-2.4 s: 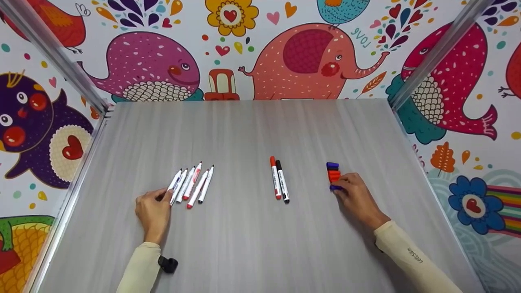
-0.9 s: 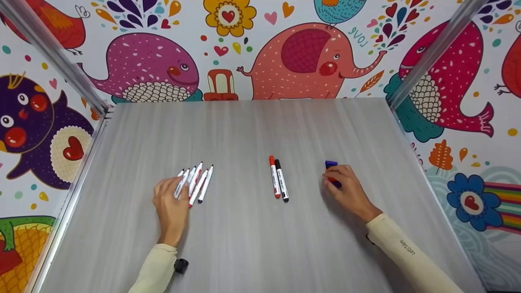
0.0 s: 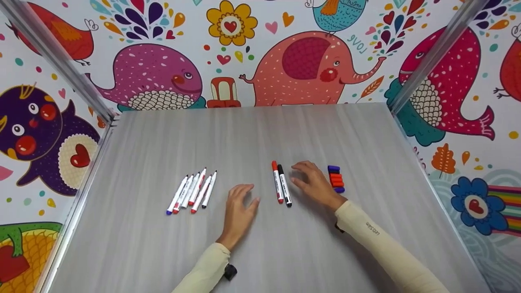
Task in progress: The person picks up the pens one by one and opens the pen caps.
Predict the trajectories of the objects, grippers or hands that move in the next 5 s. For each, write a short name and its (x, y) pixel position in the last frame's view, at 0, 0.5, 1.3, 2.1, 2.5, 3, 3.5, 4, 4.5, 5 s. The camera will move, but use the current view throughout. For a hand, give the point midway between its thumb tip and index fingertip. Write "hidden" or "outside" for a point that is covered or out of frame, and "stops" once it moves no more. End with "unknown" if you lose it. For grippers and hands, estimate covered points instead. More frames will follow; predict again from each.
white marker with red tip: (278, 185) (278, 185) (278, 185) (278, 185) (276, 184) (269, 178) (267, 179) (266, 185) (271, 186) (274, 189)
red marker cap: (274, 165) (274, 165) (274, 165) (274, 166) (273, 166) (278, 162) (285, 169) (288, 184) (294, 188) (294, 190)
left hand: (255, 195) (267, 194) (278, 196) (279, 197) (278, 197) (264, 189) (258, 189) (263, 190) (269, 189) (270, 193)
right hand: (290, 178) (283, 172) (274, 168) (274, 169) (274, 169) (280, 167) (287, 174) (287, 187) (287, 195) (287, 197)

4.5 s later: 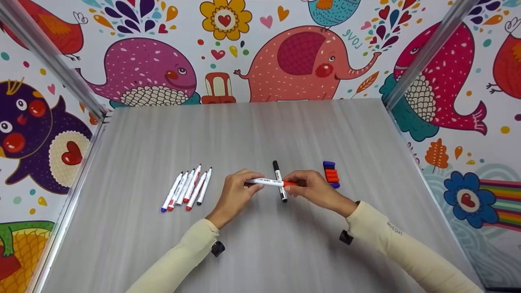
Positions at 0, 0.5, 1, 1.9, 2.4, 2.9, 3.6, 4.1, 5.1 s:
white marker with red tip: (267, 182) (269, 185) (270, 185) (271, 190) (272, 188) (238, 178) (194, 165) (166, 180) (170, 189)
red marker cap: (290, 184) (290, 186) (289, 185) (289, 187) (289, 185) (326, 162) (335, 182) (339, 191) (334, 190)
left hand: (265, 185) (266, 189) (266, 189) (266, 199) (264, 197) unknown
right hand: (282, 191) (283, 193) (283, 191) (286, 192) (286, 189) (318, 171) (332, 187) (336, 196) (332, 194)

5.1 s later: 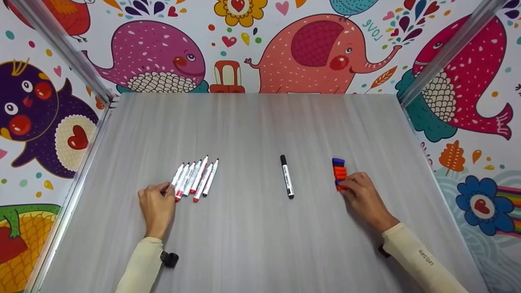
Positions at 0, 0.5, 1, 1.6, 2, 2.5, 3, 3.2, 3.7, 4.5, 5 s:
white marker with black tip: (287, 179) (287, 179) (287, 179) (287, 179) (287, 179) (287, 179) (287, 179) (287, 178) (287, 178) (282, 177) (272, 175)
black marker cap: (283, 160) (283, 160) (283, 160) (283, 160) (283, 160) (283, 160) (283, 160) (283, 160) (281, 160) (288, 158) (294, 165)
left hand: (169, 189) (172, 184) (201, 182) (246, 189) (261, 187) (274, 184) (283, 188) (286, 189) (289, 191) (278, 189) (264, 185)
right hand: (340, 193) (337, 194) (323, 189) (299, 180) (293, 169) (289, 162) (287, 162) (287, 162) (283, 162) (290, 160) (297, 168)

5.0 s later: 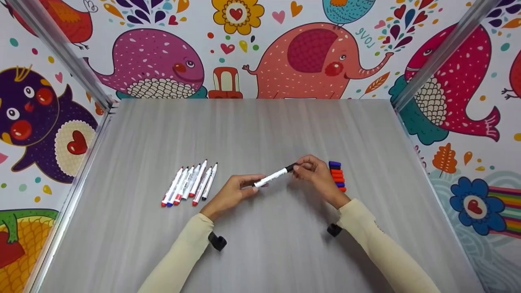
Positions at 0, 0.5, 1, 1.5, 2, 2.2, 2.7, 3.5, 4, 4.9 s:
white marker with black tip: (270, 177) (266, 181) (268, 182) (271, 181) (275, 179) (275, 178) (276, 179) (276, 176) (226, 152) (164, 168)
black marker cap: (291, 168) (290, 182) (294, 183) (296, 183) (299, 180) (299, 179) (298, 178) (295, 178) (340, 159) (344, 184)
left hand: (263, 188) (263, 187) (266, 187) (271, 185) (274, 183) (274, 182) (274, 184) (271, 180) (216, 157) (160, 176)
right hand: (295, 171) (289, 186) (288, 189) (287, 189) (289, 187) (290, 187) (292, 185) (290, 184) (331, 164) (339, 189)

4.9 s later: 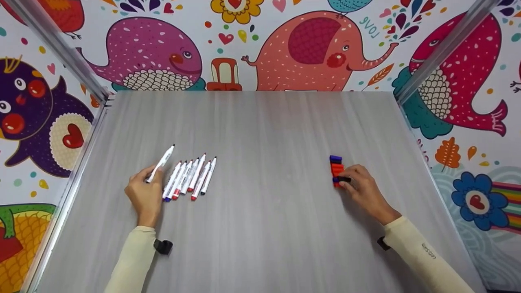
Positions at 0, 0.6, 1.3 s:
white marker with black tip: (161, 163) (159, 177) hidden
left hand: (157, 171) (154, 186) unknown

